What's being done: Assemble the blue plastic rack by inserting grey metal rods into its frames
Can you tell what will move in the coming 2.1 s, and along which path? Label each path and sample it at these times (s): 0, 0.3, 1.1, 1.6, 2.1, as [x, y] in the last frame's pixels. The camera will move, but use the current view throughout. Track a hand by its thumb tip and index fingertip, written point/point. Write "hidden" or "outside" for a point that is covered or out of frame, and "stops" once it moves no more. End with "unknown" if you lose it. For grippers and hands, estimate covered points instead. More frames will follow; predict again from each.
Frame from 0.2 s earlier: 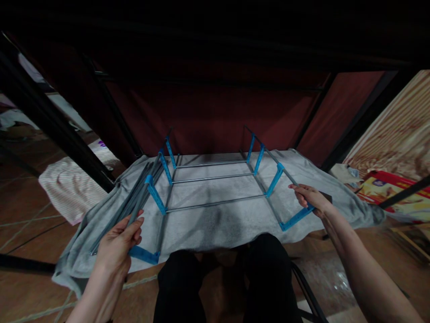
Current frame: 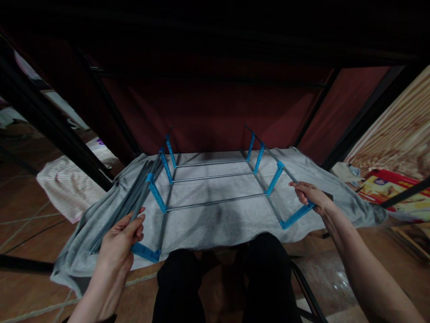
left hand: [150, 217]/[147, 211] [154, 214]/[152, 209] [155, 212]/[153, 207] [135, 221]/[144, 219] [167, 215]/[168, 210]
right hand: [293, 185]/[290, 186] [296, 185]/[293, 185] [296, 186]/[293, 185] [300, 198]/[296, 195] [279, 201]/[276, 200]

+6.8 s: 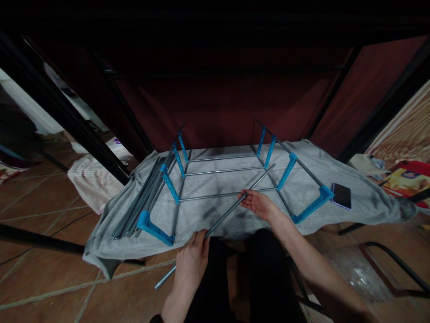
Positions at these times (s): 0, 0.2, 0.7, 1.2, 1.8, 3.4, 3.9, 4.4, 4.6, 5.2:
blue plastic and metal rack: [226, 184] [226, 184] [226, 184] [226, 184] [226, 184] [226, 204] [226, 202] [226, 202] [226, 202] [226, 197]
grey metal rod: [219, 223] [221, 228] [214, 231] [227, 229] [208, 205] hidden hidden [191, 154] [193, 152] [204, 147]
left hand: [205, 239]/[207, 232] [205, 246]/[207, 237] [198, 251]/[202, 242] [208, 250]/[213, 241] [170, 239]/[168, 235] unknown
right hand: [246, 194]/[243, 193] [247, 198]/[243, 197] [241, 200]/[238, 200] [251, 200]/[248, 199] [255, 188]/[250, 188] [326, 208]/[322, 199] [321, 177]/[316, 168] [282, 152]/[275, 145] [275, 150]/[269, 147] [278, 141]/[276, 138]

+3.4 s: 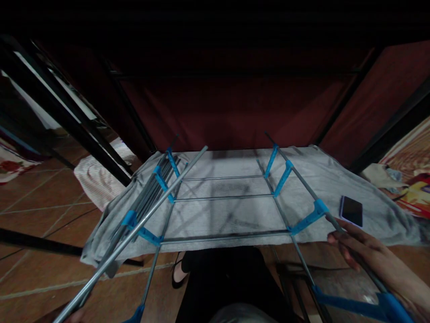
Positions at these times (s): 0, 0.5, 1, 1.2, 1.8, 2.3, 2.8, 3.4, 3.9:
blue plastic and metal rack: [225, 215] [225, 213] [225, 213] [225, 213] [226, 206] stops
grey metal rod: hidden hidden [189, 164] [192, 160] [205, 153] [209, 155] stops
right hand: [335, 234]/[330, 220] [330, 198]/[326, 185] [287, 164]/[281, 155] [280, 160]/[274, 157] [284, 149]/[282, 145] [274, 148]/[275, 151] stops

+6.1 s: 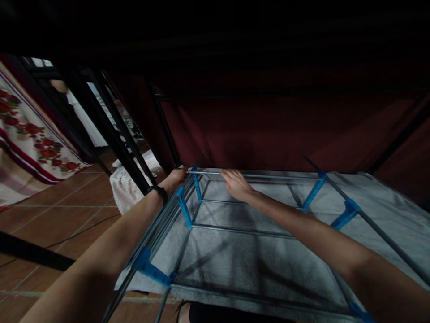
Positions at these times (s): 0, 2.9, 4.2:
grey metal rod: [249, 176] [257, 178] [259, 177]
left hand: [190, 167]/[191, 171] [199, 163]/[198, 171] [200, 162]/[200, 171]
right hand: [226, 182]/[219, 175] [198, 176]/[200, 177] [199, 176]/[202, 175]

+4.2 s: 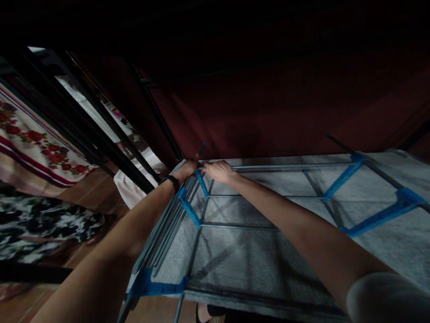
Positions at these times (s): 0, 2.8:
blue plastic and metal rack: [265, 247] [275, 241]
left hand: [201, 155]/[202, 164] [204, 169]/[204, 173]
right hand: [202, 172]/[206, 170] [362, 164]/[359, 157]

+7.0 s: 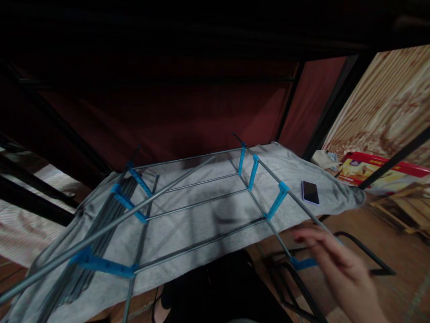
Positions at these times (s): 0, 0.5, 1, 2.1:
grey metal rod: hidden hidden [206, 256] [197, 235]
right hand: [307, 242]/[295, 235] [227, 235]/[225, 232] [225, 221]/[224, 222] [217, 197]/[215, 197]

